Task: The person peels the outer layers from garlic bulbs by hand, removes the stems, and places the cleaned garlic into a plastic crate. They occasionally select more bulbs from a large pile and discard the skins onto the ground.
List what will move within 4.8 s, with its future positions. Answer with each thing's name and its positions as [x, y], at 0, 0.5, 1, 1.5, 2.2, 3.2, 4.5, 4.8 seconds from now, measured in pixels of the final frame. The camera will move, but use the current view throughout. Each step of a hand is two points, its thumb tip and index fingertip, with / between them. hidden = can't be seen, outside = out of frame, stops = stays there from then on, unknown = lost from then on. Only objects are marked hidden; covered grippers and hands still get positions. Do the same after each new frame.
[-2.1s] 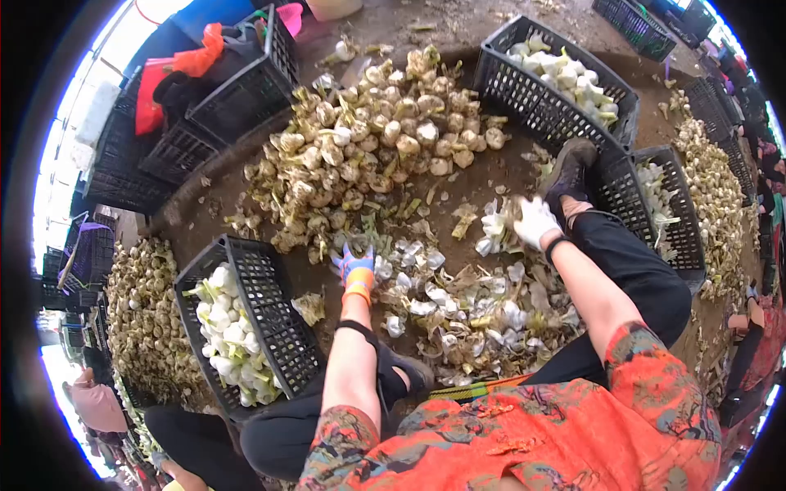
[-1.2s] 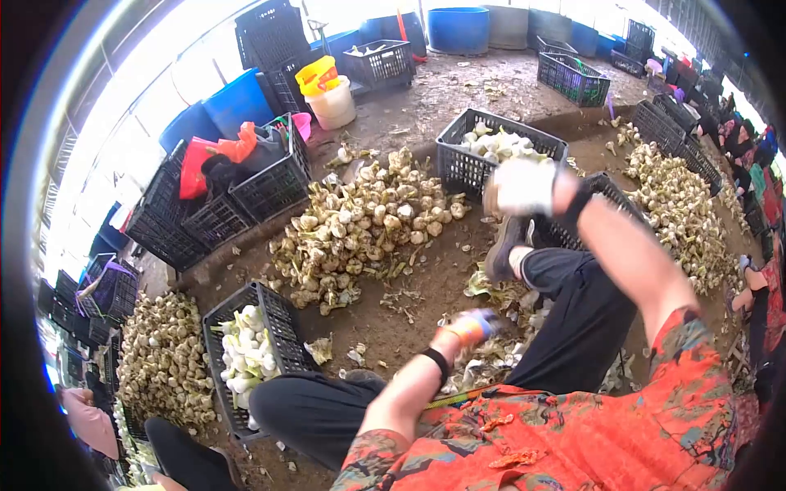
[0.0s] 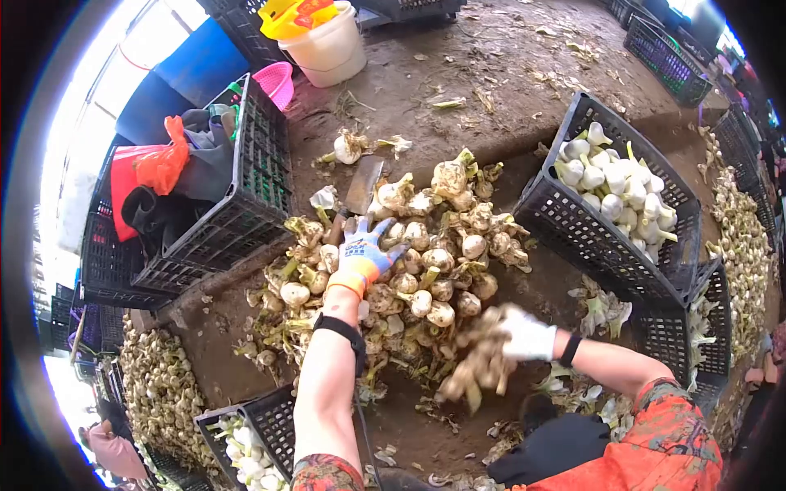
heap of unpeeled garlic bulbs: [405, 276] [396, 285] [411, 282] [422, 290] [392, 332] [351, 334] stops
left hand: [402, 251]/[389, 220] [414, 310]/[407, 293] [350, 227]/[338, 198] [409, 199]/[401, 179] [407, 349]/[387, 310] unknown
right hand: [501, 350]/[491, 333] [450, 184]/[447, 181] [485, 173]/[499, 164] [452, 203]/[458, 197] [486, 356]/[481, 335] unknown

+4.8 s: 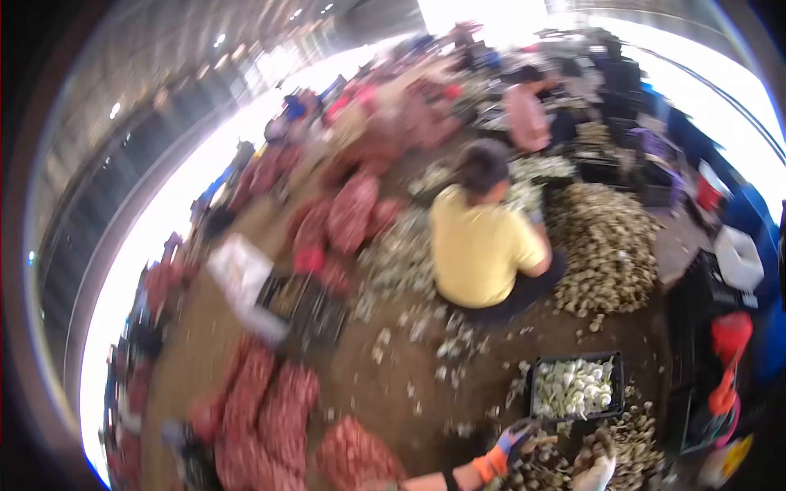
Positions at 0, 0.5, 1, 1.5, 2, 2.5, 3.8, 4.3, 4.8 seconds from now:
garlic bulb with thick stem: [594, 442] [426, 416] [243, 405] [198, 385] [186, 410] [190, 444] hidden hidden [197, 295]
left hand: [537, 431]/[544, 429] [429, 430]/[436, 397] [251, 407]/[243, 397] [201, 390]/[199, 391] [185, 406]/[180, 409] [197, 446]/[190, 449] [226, 284]/[225, 280] [212, 273]/[212, 269] [192, 297]/[190, 293]
right hand: [597, 445]/[600, 430] [416, 411]/[417, 405] [230, 406]/[239, 396] [188, 381]/[191, 395] [186, 408]/[183, 421] [183, 443]/[198, 464] [199, 289]/[195, 304] [204, 255]/[198, 266] [202, 310]/[199, 307]

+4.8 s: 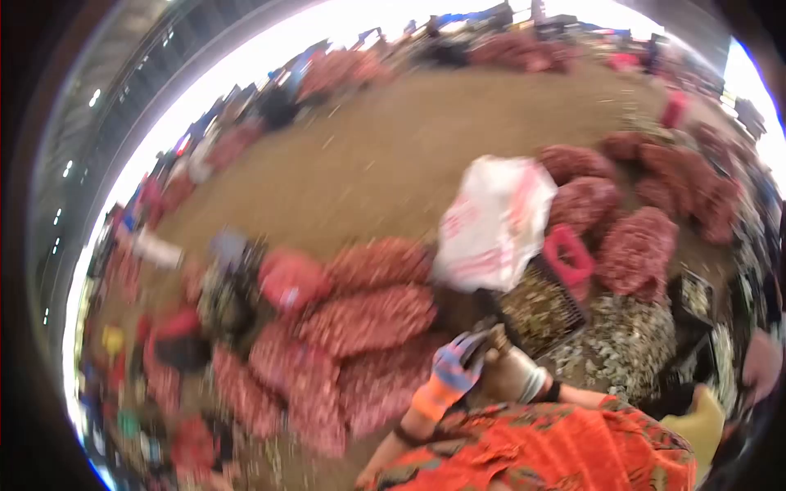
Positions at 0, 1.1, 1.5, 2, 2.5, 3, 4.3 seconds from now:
garlic bulb with thick stem: [489, 344] outside outside outside outside outside outside
left hand: [481, 353]/[481, 336] [353, 392]/[340, 390] outside outside outside outside outside
right hand: [477, 382]/[473, 363] [336, 382]/[333, 407] outside outside outside outside unknown

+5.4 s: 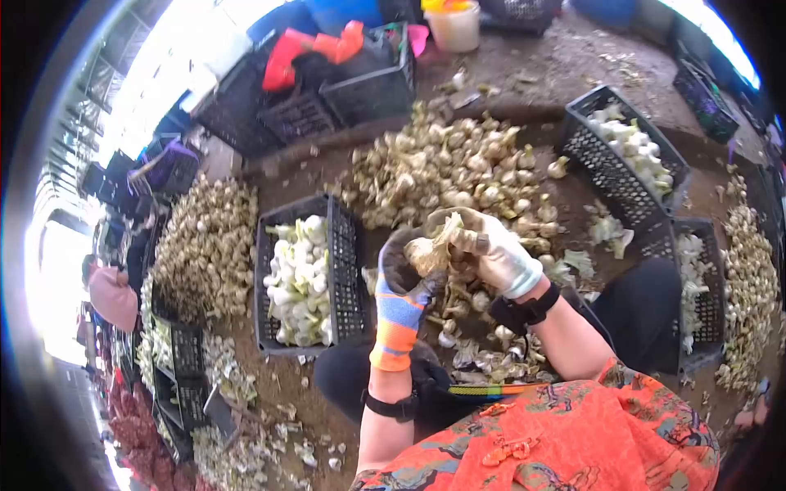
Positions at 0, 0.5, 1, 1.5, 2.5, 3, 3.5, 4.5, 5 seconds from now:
garlic bulb with thick stem: [427, 253] [524, 312] [452, 312] [445, 305] [449, 300] [418, 331] [422, 338] [429, 329] [427, 332]
left hand: [442, 271]/[414, 231] [541, 332]/[504, 283] [477, 329]/[434, 293] [456, 327]/[427, 285] [420, 305]/[439, 281] [419, 324]/[407, 304] [433, 347]/[398, 336] [407, 333]/[408, 310] [430, 332]/[406, 318]
right hand: [452, 233]/[438, 225] [555, 317]/[541, 286] [471, 312]/[456, 290] [473, 309]/[460, 291] [474, 287]/[466, 283] [421, 368]/[418, 358] [443, 326]/[433, 322] [439, 328]/[435, 319] [447, 332]/[434, 326]

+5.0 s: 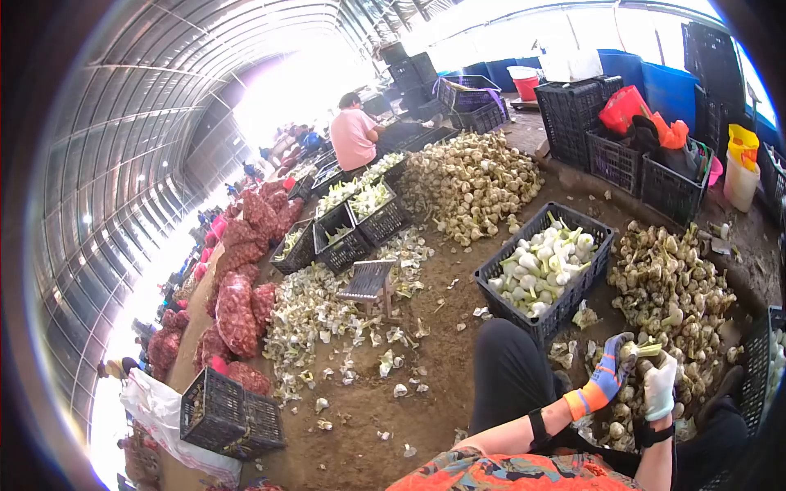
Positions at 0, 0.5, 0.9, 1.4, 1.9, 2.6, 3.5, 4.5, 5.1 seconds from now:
garlic bulb with green stem: hidden hidden hidden hidden hidden hidden hidden [615, 351] [616, 319]
left hand: [630, 355]/[628, 334] [626, 348]/[633, 342] [632, 357]/[631, 339] [628, 352]/[632, 344] [632, 365]/[633, 346] [633, 364]/[631, 340] [631, 361]/[632, 344] [565, 299]/[567, 299] [602, 341]/[603, 316]
right hand: [641, 361]/[640, 351] [650, 363]/[653, 348] [641, 362]/[642, 351] [640, 361]/[640, 348] [648, 363]/[646, 351] [658, 364]/[659, 349] [647, 365]/[645, 354] [606, 367]/[609, 356] [617, 319]/[614, 315]

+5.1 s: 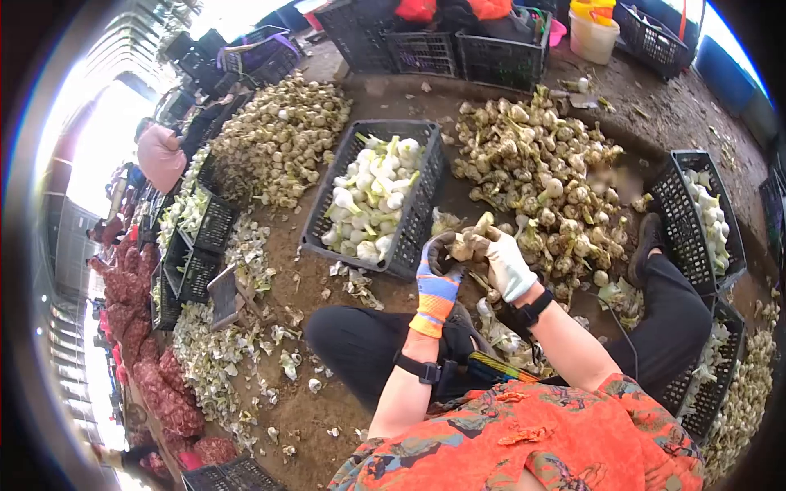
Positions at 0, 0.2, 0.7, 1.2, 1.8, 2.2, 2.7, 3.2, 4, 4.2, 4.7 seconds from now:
garlic bulb with green stem: [465, 245] [467, 255] [495, 275] [499, 292] [499, 311] [474, 274] [364, 216] hidden hidden hidden hidden
garlic bulb with thin stem: hidden hidden hidden hidden hidden hidden [473, 254] [442, 244] [459, 271] [467, 267] [471, 267]
left hand: [466, 265]/[453, 237] [467, 268]/[454, 240] [488, 268]/[481, 243] [510, 306]/[499, 258] [506, 314]/[482, 260] [457, 273]/[449, 255] [369, 245]/[377, 231] [450, 256]/[435, 238] [473, 287]/[455, 253] [471, 283]/[461, 251] [463, 281]/[457, 246]
right hand: [472, 235]/[467, 230] [479, 252]/[474, 240] [508, 274]/[505, 257] [534, 262]/[531, 247] [510, 294]/[508, 286] [503, 269]/[502, 264] [472, 275]/[468, 268] [441, 246]/[435, 236] [479, 277]/[466, 261] [481, 274]/[472, 257] [492, 271]/[483, 260]

